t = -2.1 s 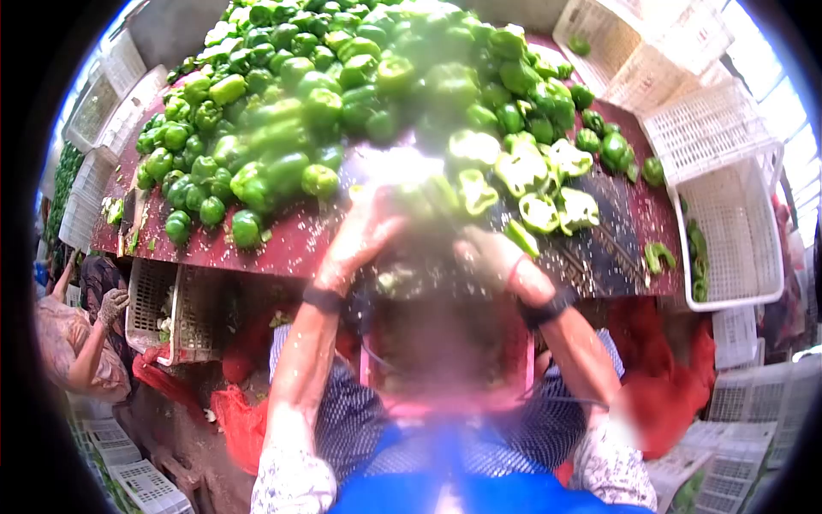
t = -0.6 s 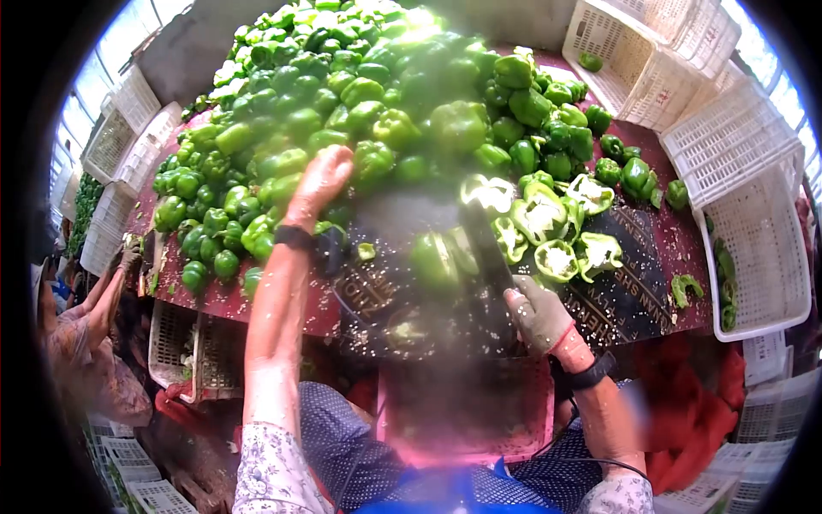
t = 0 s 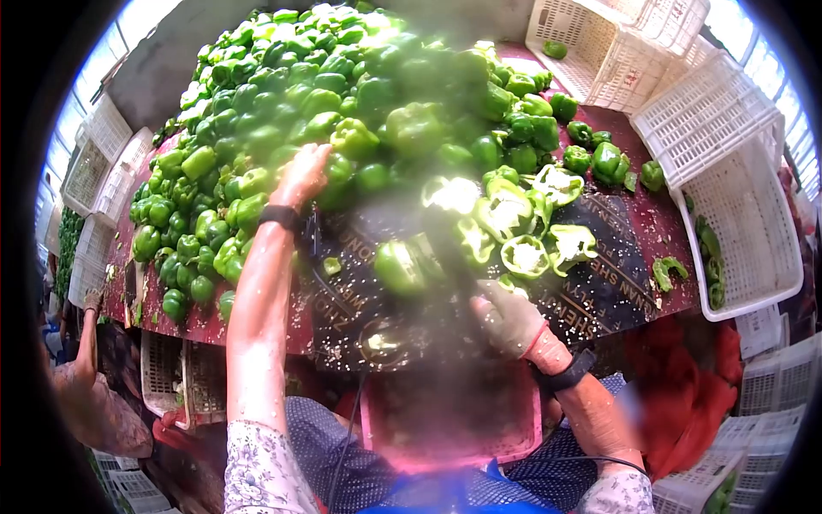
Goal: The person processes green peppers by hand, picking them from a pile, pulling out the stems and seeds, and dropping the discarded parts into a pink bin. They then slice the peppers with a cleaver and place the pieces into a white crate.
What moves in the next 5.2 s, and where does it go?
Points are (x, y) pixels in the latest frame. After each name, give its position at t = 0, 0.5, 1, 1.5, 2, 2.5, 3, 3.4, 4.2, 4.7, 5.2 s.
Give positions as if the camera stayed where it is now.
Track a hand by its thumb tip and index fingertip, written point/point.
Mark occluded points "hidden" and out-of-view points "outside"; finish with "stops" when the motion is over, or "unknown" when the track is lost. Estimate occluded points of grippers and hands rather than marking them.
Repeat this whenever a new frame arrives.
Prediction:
cleaver with wooden handle: (451, 260) (447, 259) hidden hidden hidden hidden (622, 223) (594, 247) stops
large green bell pepper: (415, 128) (419, 130) (429, 127) (320, 203) (428, 244) stops
large green pepper half: (399, 267) (399, 267) (399, 267) (399, 267) (367, 286) (359, 291) (359, 285) (360, 292) (394, 310) (414, 305) (401, 288)
left hand: (319, 169)/(332, 146) (415, 121)/(394, 111) (412, 112)/(423, 107) (292, 197)/(299, 187) (348, 302)/(345, 280) (344, 307)/(328, 281) (366, 309)/(340, 271) (344, 315)/(338, 277) (355, 324)/(363, 286) (378, 325)/(388, 284) (358, 314)/(392, 288)
right hand: (476, 301)/(474, 283) (471, 309)/(471, 293) (477, 310)/(475, 292) (447, 357)/(447, 333) (443, 364)/(438, 335) (407, 351)/(416, 341) (601, 257)/(614, 244) (520, 277)/(520, 260) (401, 352)/(391, 310) (441, 319)/(411, 304) (424, 343)/(416, 325)

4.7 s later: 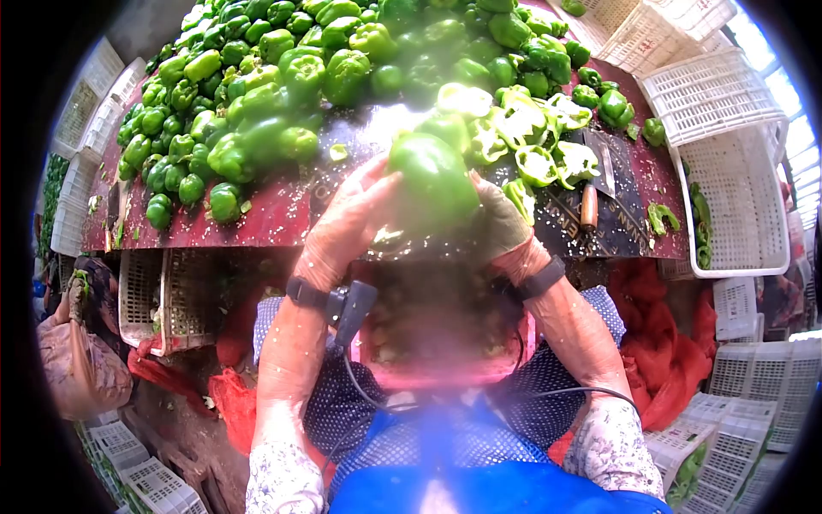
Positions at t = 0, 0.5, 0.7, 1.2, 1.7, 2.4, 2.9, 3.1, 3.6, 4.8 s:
large green pepper half: (432, 180) (421, 160) (416, 173) (417, 166) (416, 167) (414, 184) (427, 185) (426, 179) (436, 178) (437, 173)
left hand: (403, 177)/(412, 149) (385, 161)/(415, 154) (387, 171)/(409, 151) (442, 190)/(428, 143) (435, 193)/(426, 145) (397, 192)/(407, 168) (443, 215)/(441, 164) (439, 207)/(437, 154) (443, 211)/(443, 158) (404, 170)/(427, 154)
right hand: (470, 178)/(435, 169) (447, 205)/(443, 181) (447, 204)/(459, 171) (439, 192)/(461, 146) (445, 177)/(460, 156) (562, 181)/(534, 173) (458, 184)/(453, 181) (462, 199)/(455, 197) (449, 207)/(450, 195) (445, 224)/(456, 168)

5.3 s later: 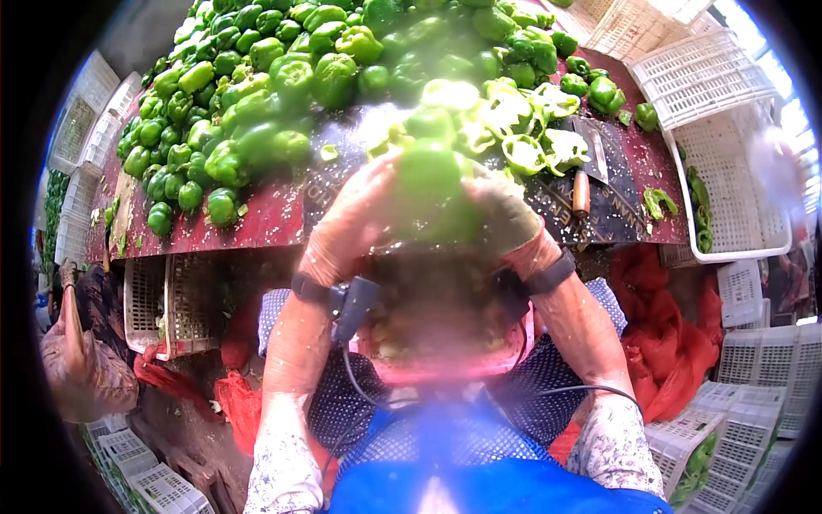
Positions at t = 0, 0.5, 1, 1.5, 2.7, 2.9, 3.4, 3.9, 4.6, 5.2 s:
large green pepper half: (430, 190) (426, 174) (428, 176) (361, 181) (747, 438) hidden hidden hidden hidden hidden
green pepper half: (383, 132) (383, 132) hidden hidden hidden hidden (390, 166) (388, 179) (440, 169) (427, 201)
left hand: (399, 175)/(417, 161) (407, 185)/(393, 163) (390, 180)/(386, 151) (352, 173)/(352, 144) (396, 158)/(411, 147) (388, 165)/(403, 143) (296, 148)/(313, 132) (341, 161)/(349, 143) (419, 161)/(428, 145) (411, 168)/(433, 169)
right hand: (468, 175)/(425, 158) (450, 194)/(458, 177) (452, 198)/(452, 181) (444, 200)/(438, 176) (748, 437)/(753, 435) (750, 455)/(753, 451) (431, 169)/(421, 149) (394, 196)/(402, 180) (402, 234)/(400, 224) (453, 188)/(451, 166)

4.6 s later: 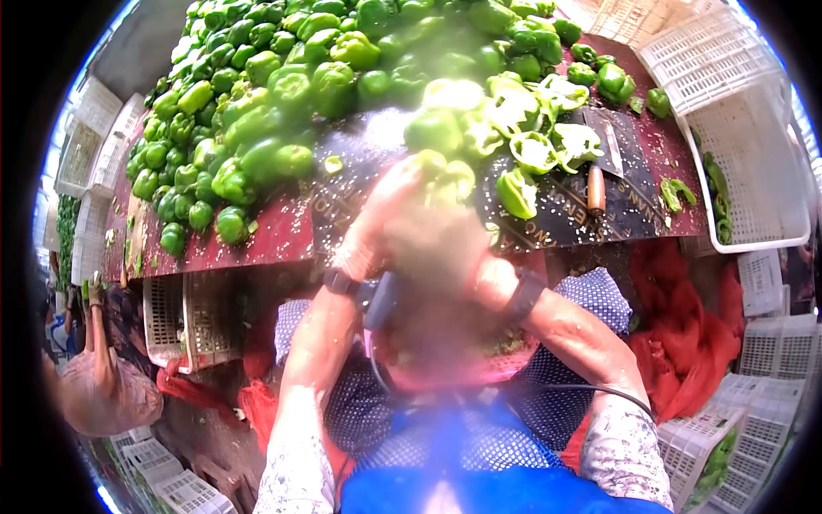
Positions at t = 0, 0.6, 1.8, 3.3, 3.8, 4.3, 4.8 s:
cleaver with wooden handle: (604, 145) (604, 145) (604, 145) (607, 144) (478, 218) (381, 155) (396, 212)
green pepper half: (442, 180) (431, 214) (403, 173) (383, 200) (380, 202) (384, 202) (375, 215)
left hand: (421, 171)/(431, 153) (412, 181)/(436, 178) (418, 183)/(401, 139) (377, 224)/(380, 192) (361, 201)/(364, 183) (380, 220)/(379, 202) (372, 224)/(375, 210)
right hand: (408, 250)/(404, 240) (458, 197)/(455, 174) (468, 163)/(439, 154) (599, 167)/(615, 159) (480, 244)/(474, 200) (446, 267)/(431, 215) (442, 272)/(432, 238)

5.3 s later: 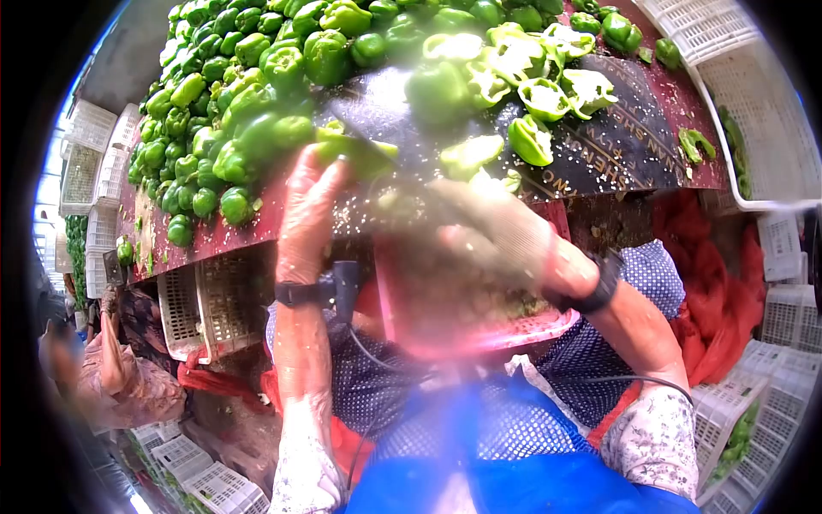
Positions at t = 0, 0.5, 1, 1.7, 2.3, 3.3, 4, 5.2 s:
cleaver with wooden handle: (370, 159) (382, 149) (392, 141) stops
green pepper half: (353, 154) (359, 147) (782, 295) hidden hidden hidden hidden hidden
small green pepper half: (530, 140) (530, 140) (530, 140) (526, 140) (447, 142) (431, 139) (469, 156) (433, 136)
left hand: (336, 159)/(341, 143) (314, 153)/(338, 132) (436, 166)/(443, 167) (437, 146)/(450, 150) (433, 134)/(459, 120) (433, 169)/(422, 105) (453, 155)/(464, 138) (432, 142)/(432, 115)
right hand: (456, 235)/(433, 187) (424, 191)/(408, 154) (778, 315)/(773, 306) (545, 165)/(552, 145) (474, 165)/(474, 144) (492, 164)/(485, 146) (465, 166)/(451, 159) (479, 170)/(475, 157)

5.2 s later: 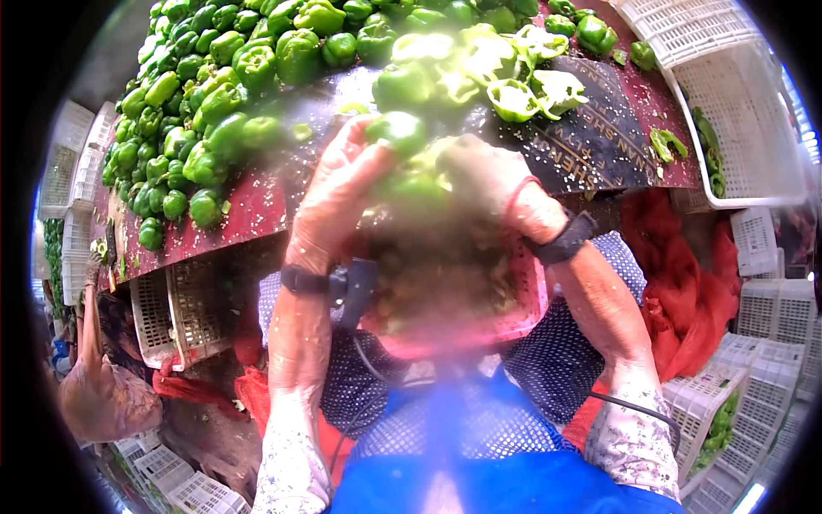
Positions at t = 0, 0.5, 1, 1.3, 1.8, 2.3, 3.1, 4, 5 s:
small green pepper half: (398, 136) (404, 145) (396, 141) (434, 140) (602, 122) hidden hidden hidden hidden
hollow green pepper half: (512, 100) (512, 100) (512, 100) (512, 100) (512, 100) (512, 100) (503, 100) (452, 157) (437, 153)
left hand: (395, 142)/(397, 115) (401, 151)/(402, 127) (389, 139)/(397, 129) (392, 139)/(406, 117) (367, 132)/(373, 91) (403, 144)/(420, 123) (391, 134)/(409, 116) (431, 123)/(457, 128) (410, 135)/(414, 135)
right hand: (444, 170)/(439, 157) (426, 206)/(421, 188) (462, 173)/(461, 132) (451, 164)/(434, 110) (615, 133)/(624, 87) (784, 357)/(785, 347) (502, 121)/(513, 101) (472, 176)/(461, 120) (458, 123)/(429, 131)

